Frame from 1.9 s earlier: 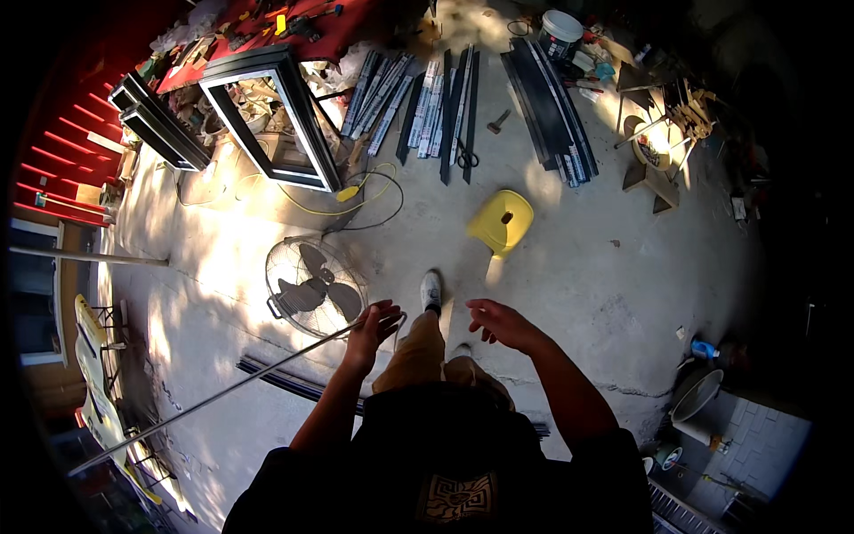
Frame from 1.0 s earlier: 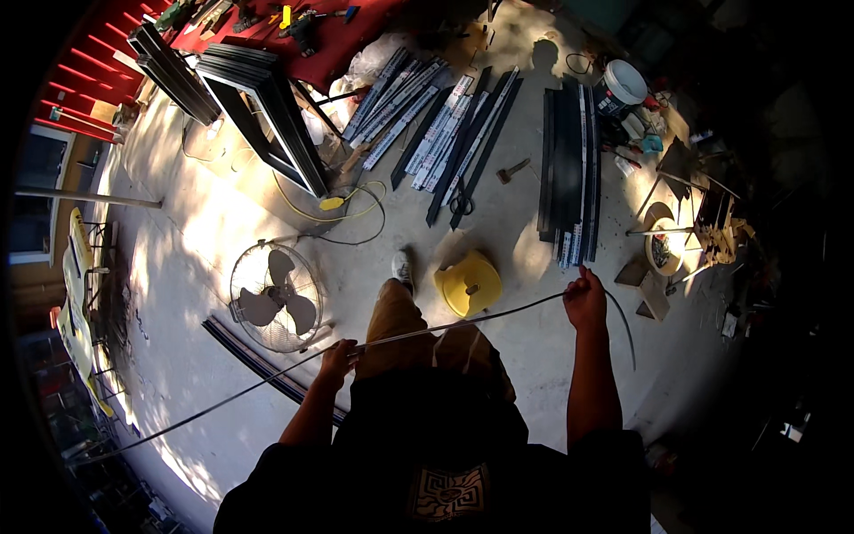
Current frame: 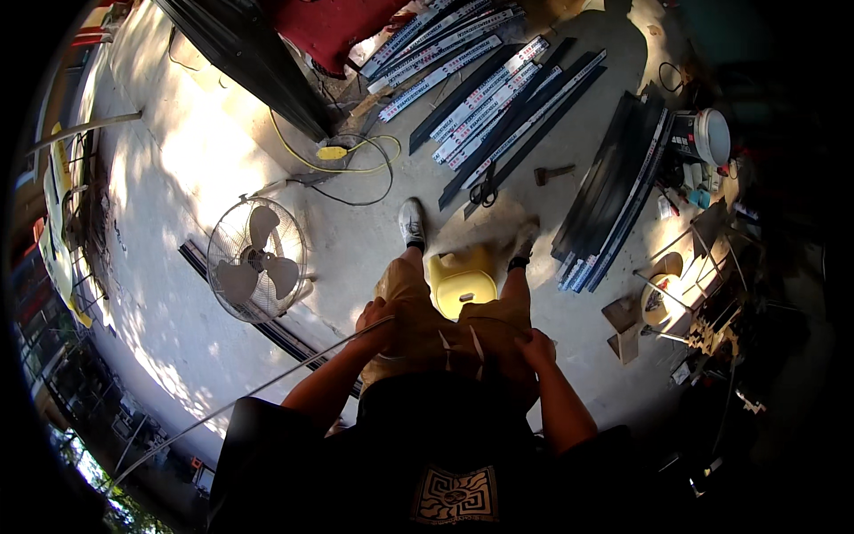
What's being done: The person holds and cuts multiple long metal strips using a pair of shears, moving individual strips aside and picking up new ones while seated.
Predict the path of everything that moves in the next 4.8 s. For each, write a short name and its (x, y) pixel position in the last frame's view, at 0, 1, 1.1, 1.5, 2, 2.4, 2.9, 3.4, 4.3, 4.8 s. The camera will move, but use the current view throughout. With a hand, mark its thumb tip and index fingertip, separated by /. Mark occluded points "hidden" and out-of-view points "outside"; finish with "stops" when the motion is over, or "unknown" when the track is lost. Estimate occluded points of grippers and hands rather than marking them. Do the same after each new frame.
long gray flexible seal strip: (320, 354) (386, 187) (389, 185) (403, 168) (486, 161) (450, 213) (457, 218) (450, 244) (425, 181) (413, 184)
left hand: (394, 320)/(396, 310) (410, 174)/(415, 173) (415, 172)/(419, 173) (437, 143)/(429, 144) (482, 183)/(488, 173) (455, 173)/(463, 178) (467, 178)/(476, 182) (469, 209)/(474, 207) (439, 197)/(444, 195) (426, 194)/(431, 194)
right hand: (520, 334)/(528, 330) (537, 196)/(528, 204) (536, 193)/(526, 201) (519, 167)/(507, 174) (477, 194)/(479, 193) (533, 269)/(551, 259) (545, 282)/(560, 272) (580, 245)/(569, 237) (567, 231)/(563, 226) (570, 230)/(566, 225)

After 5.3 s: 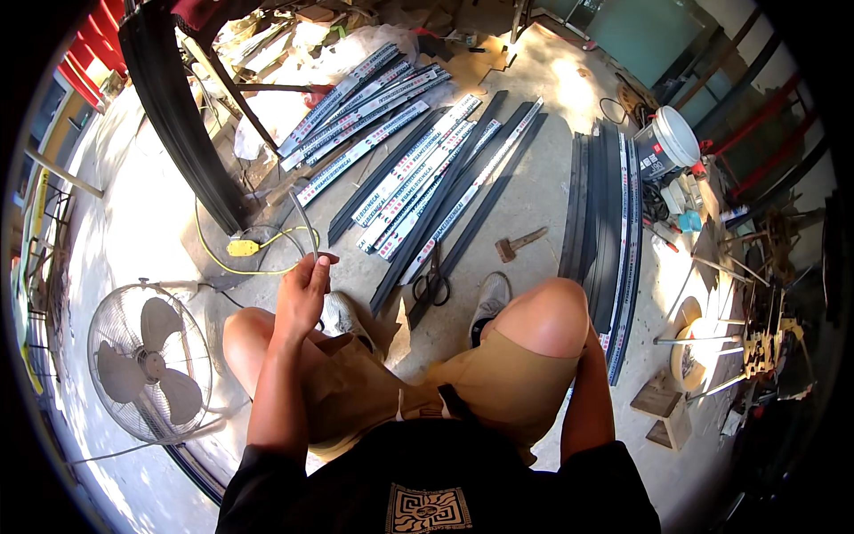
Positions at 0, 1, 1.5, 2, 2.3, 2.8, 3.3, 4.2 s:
long gray flexible seal strip: (310, 234) (314, 247) (330, 244) (225, 419) (218, 430) (179, 436) (216, 382) (255, 345)
left hand: (324, 255)/(332, 263) (326, 261)/(332, 269) (338, 264)/(341, 270) (336, 261)/(334, 272) (322, 265)/(324, 271) (225, 243)/(239, 252) (318, 275)/(326, 284) (352, 305)/(354, 311)
right hand: (561, 296)/(553, 297) (556, 303)/(548, 303) (562, 304)/(554, 305) (554, 299)/(546, 300) (549, 293)/(541, 293) (559, 285)/(552, 284) (481, 244)/(482, 240) (372, 245)/(361, 242)

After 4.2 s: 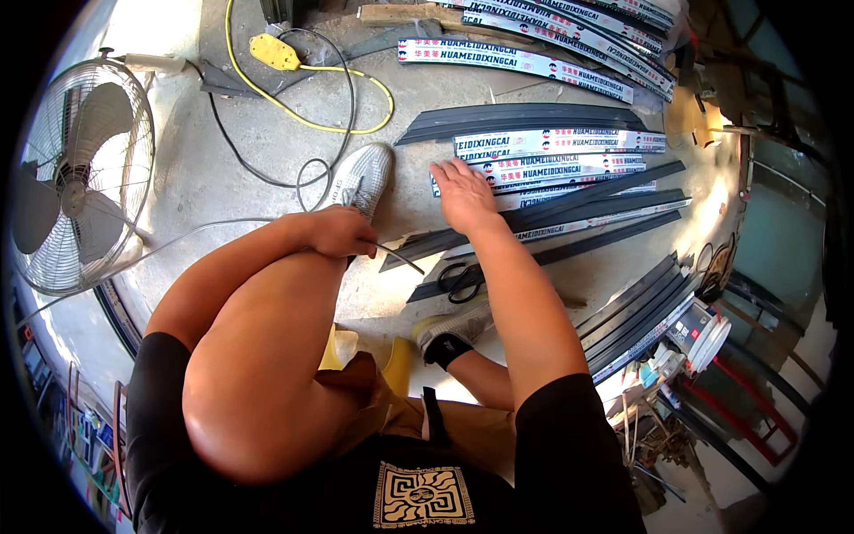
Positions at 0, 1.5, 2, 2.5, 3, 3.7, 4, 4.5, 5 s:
long gray flexible seal strip: (213, 224) (209, 229) (210, 236) (275, 370) (117, 404) (128, 423) (149, 469) (148, 444) (141, 414)
dark metal profile with white printed film: (547, 170) (603, 229) (628, 255) (634, 272) (612, 252) (602, 232) (602, 240) (598, 254) (564, 247)
left hand: (373, 250)/(367, 250) (382, 231)/(384, 237) (373, 209)/(375, 214) (421, 345)/(431, 320) (307, 369)/(318, 334) (324, 416)/(330, 328) (496, 468)/(505, 408) (500, 455)/(507, 404) (483, 393)/(480, 389)
right hand: (447, 182)/(438, 163) (561, 282)/(590, 271) (619, 321)/(627, 312) (652, 365)/(637, 335) (626, 348)/(612, 327) (614, 358)/(607, 343) (616, 380)/(614, 357) (603, 364)/(600, 346) (561, 352)/(554, 343)

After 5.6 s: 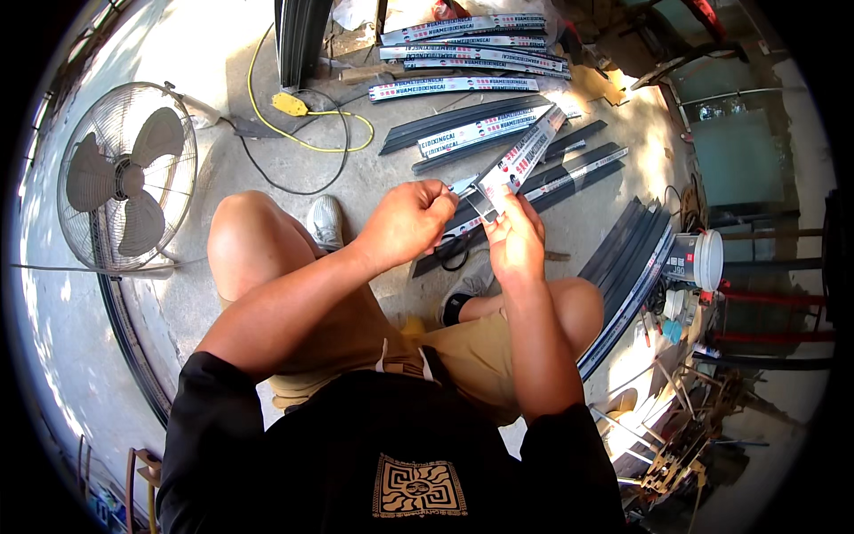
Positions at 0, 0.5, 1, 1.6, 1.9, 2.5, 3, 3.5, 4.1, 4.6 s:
long gray flexible seal strip: (180, 264) (185, 262) (189, 260) (189, 264) (188, 267) (373, 258) (397, 273) (392, 269) (426, 240) (363, 222)
dark metal profile with white printed film: (518, 160) (517, 162) (516, 162) (515, 159) (519, 147) (507, 117) (493, 74) (523, 98) (574, 158) (554, 164)
left hand: (453, 198)/(445, 220) (455, 197)/(447, 220) (454, 193)/(449, 217) (456, 196)/(452, 221) (453, 186)/(458, 211) (485, 129)/(501, 156) (485, 145)/(460, 83) (492, 176)/(475, 107) (489, 215)/(497, 143) (458, 213)/(471, 155)
right hand: (508, 188)/(502, 180) (503, 190)/(499, 181) (502, 190)/(498, 178) (497, 191)/(495, 183) (490, 191)/(490, 176) (492, 215)/(472, 167) (431, 224)/(435, 199) (440, 204)/(448, 208) (564, 171)/(556, 179) (555, 176)/(553, 184)

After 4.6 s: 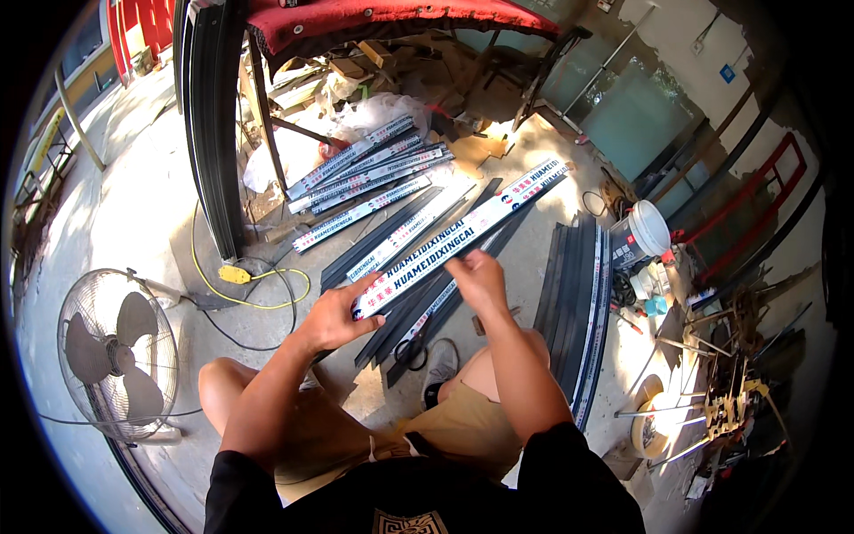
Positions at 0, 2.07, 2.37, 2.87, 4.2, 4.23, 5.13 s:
long gray flexible seal strip: (320, 355) (323, 334) (281, 352) (270, 332) (248, 331) (247, 331) (138, 386)
dark metal profile with white printed film: (438, 250) (427, 242) (333, 203) (316, 181) (338, 176) (345, 174) (348, 210)
black-handled shears: (412, 350) (412, 350) (412, 350) (426, 352) (387, 328) (385, 327) (340, 356)
left hand: (381, 322)/(374, 274) (360, 306)/(358, 256) (333, 247)/(316, 207) (310, 233)/(293, 210) (313, 247)/(303, 213) (318, 245)/(307, 212) (338, 239)/(335, 211)
right hand: (449, 257)/(454, 263) (514, 212)/(487, 228) (424, 264)/(428, 276) (412, 352)/(420, 357) (376, 325)/(386, 340) (376, 326)/(385, 342) (340, 376)/(364, 369)

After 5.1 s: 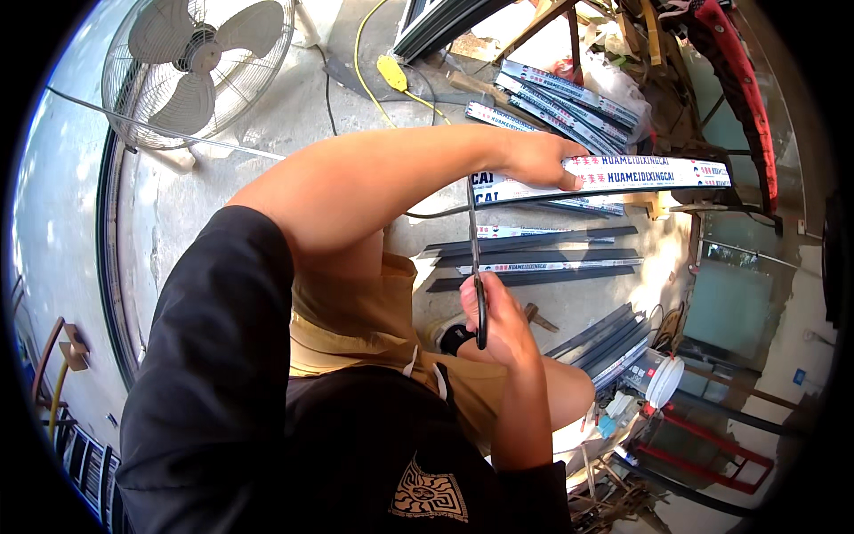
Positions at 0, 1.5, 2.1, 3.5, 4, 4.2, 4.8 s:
long gray flexible seal strip: (254, 152) (224, 128) (224, 128) (280, 143) (546, 128) (597, 220) (517, 267)
dark metal profile with white printed film: (607, 175) (568, 220) (544, 271) (601, 329) (602, 277) (604, 273) (610, 291)
black-handled shears: (478, 274) (550, 294) (552, 303) (588, 322) (646, 294) (645, 294) (648, 320)
left hand: (582, 187)/(587, 153) (569, 230)/(558, 234) (531, 296)/(522, 282) (369, 173)/(363, 170) (536, 149)/(517, 152) (566, 231)/(557, 223) (555, 285)/(560, 280)
right hand: (457, 288)/(469, 292) (539, 284)/(525, 283) (545, 277)/(520, 265) (625, 314)/(596, 306) (636, 262)/(622, 266) (636, 262)/(624, 267) (639, 282)/(634, 282)

